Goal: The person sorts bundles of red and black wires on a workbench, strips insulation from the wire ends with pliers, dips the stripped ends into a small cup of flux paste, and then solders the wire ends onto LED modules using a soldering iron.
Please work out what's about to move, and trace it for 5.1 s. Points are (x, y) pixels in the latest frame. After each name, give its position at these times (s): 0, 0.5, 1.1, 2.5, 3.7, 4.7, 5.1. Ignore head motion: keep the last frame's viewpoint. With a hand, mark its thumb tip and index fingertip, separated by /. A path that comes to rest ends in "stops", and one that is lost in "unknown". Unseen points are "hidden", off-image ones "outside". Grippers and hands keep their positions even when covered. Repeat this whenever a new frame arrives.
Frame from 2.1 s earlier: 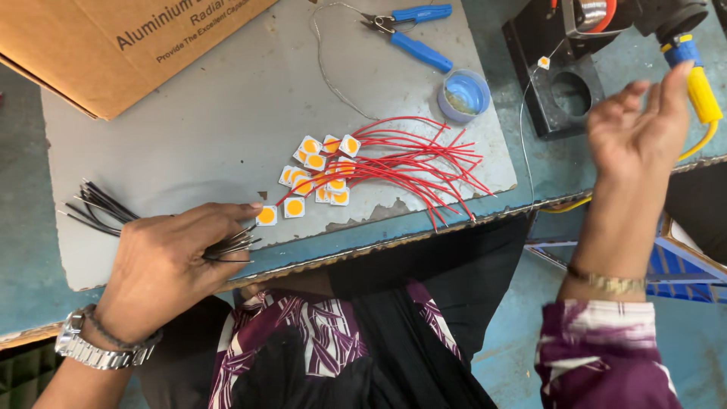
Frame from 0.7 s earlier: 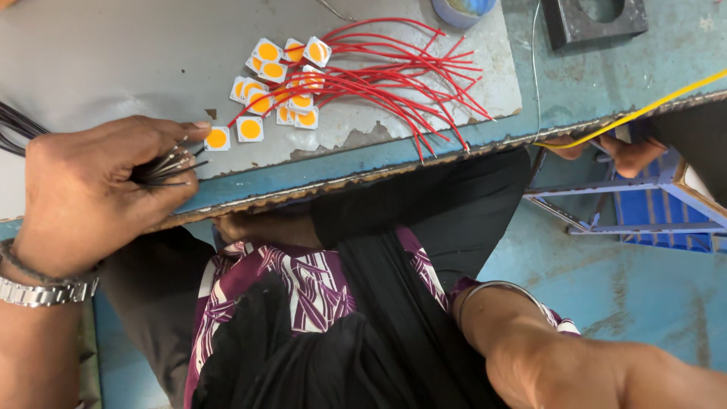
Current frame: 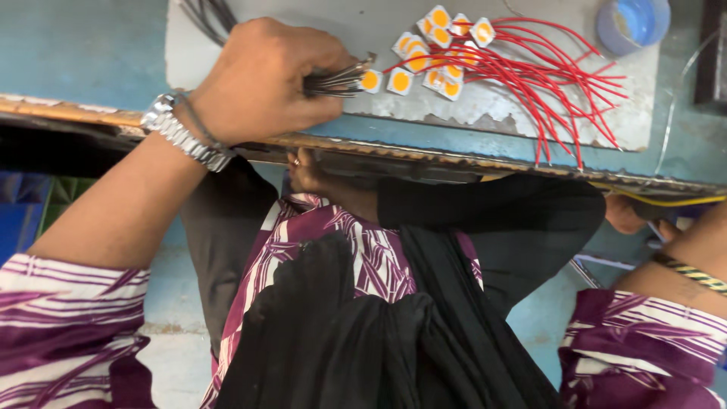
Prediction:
yellow and blue soldering iron: hidden hidden (714, 42) (528, 133) (526, 130) (547, 108) (457, 81)
small bunch of black wires: (273, 66) (279, 73) (280, 81) (282, 92) (285, 95) (255, 48) (239, 34)
square LED module with red lead: (370, 81) (370, 81) (370, 81) (370, 81) (370, 81) (365, 28) (362, 56)
left hand: (331, 98)/(338, 72) (337, 99)/(349, 70) (345, 112)/(358, 83) (345, 129)/(357, 81) (348, 133)/(355, 87) (322, 61)/(319, 32) (314, 53)/(318, 28)
right hand: (708, 159)/(696, 162) (696, 194)/(680, 199) (723, 172)/(688, 175) (503, 121)/(523, 123) (503, 116)/(521, 116) (540, 139)/(564, 104) (427, 119)/(436, 93)

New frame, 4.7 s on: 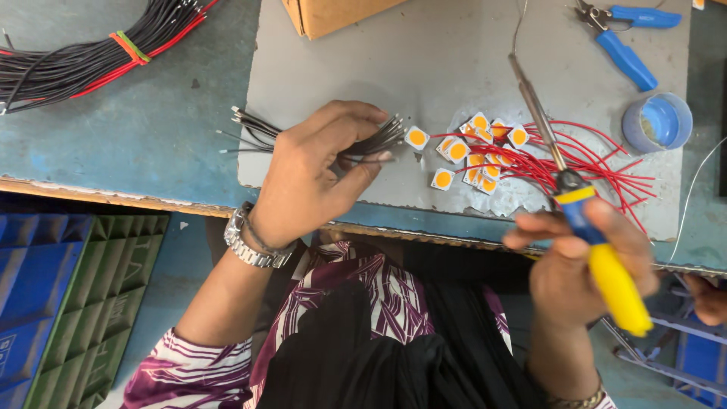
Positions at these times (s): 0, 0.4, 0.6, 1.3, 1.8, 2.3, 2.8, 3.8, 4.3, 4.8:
yellow and blue soldering iron: (580, 214) (494, 178) (487, 183) (480, 187) (569, 237) (581, 266) (563, 247) (562, 234) (556, 230) (554, 233)
small bunch of black wires: (318, 148) (309, 142) (341, 185) (338, 200) (339, 201) (340, 202) (340, 198) (337, 187) stops
square LED module with red lead: (417, 137) (411, 164) stops
square LED module with red lead: (443, 178) (435, 178) (424, 186) stops
left hand: (375, 158)/(374, 136) (370, 155)/(376, 137) (387, 199)/(399, 172) (389, 211)/(400, 184) (379, 222)/(385, 202) (389, 222)/(392, 197) (393, 227)/(397, 193) (385, 209)/(398, 185) (384, 212)/(389, 192) (379, 216)/(381, 197)
right hand: (574, 240)/(595, 209) (464, 204)/(476, 188) (450, 206)/(466, 189) (445, 208)/(459, 192) (561, 265)/(593, 225) (578, 257)/(583, 248) (541, 232)/(551, 224) (532, 217)/(542, 203) (526, 212)/(533, 202) (522, 213)/(530, 208)

